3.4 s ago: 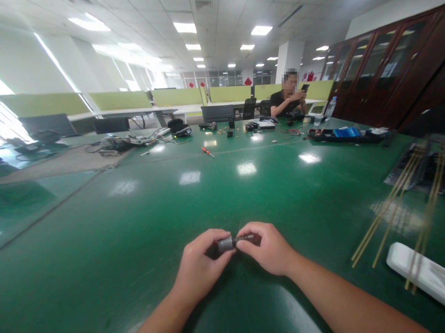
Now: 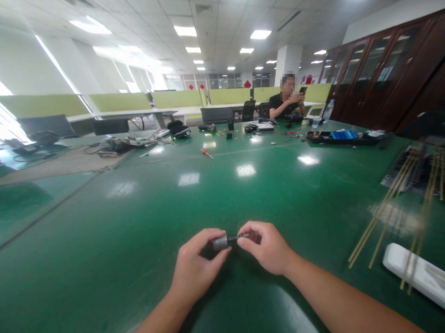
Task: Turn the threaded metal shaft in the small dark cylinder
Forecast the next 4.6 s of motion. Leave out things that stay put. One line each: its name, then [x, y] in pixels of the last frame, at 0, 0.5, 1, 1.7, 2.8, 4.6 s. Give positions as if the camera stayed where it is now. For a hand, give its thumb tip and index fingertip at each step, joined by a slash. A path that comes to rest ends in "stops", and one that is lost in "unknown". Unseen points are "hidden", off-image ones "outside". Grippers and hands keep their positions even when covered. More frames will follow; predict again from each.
right hand: [240, 241]/[239, 242] [239, 241]/[239, 241] [240, 240]/[239, 240] [241, 238]/[241, 238] [244, 235]/[245, 236] [255, 209]/[259, 226]

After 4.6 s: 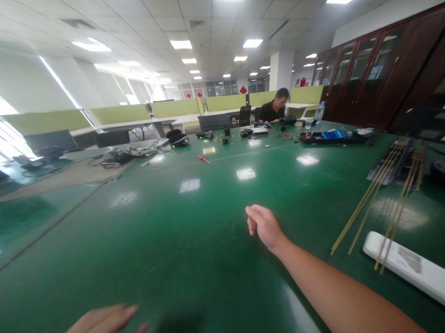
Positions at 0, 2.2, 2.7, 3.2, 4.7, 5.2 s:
right hand: [247, 208]/[251, 223] [238, 220]/[237, 229] [232, 227]/[248, 240] [235, 238]/[246, 242] [232, 245]/[229, 235] [230, 243]/[230, 240]

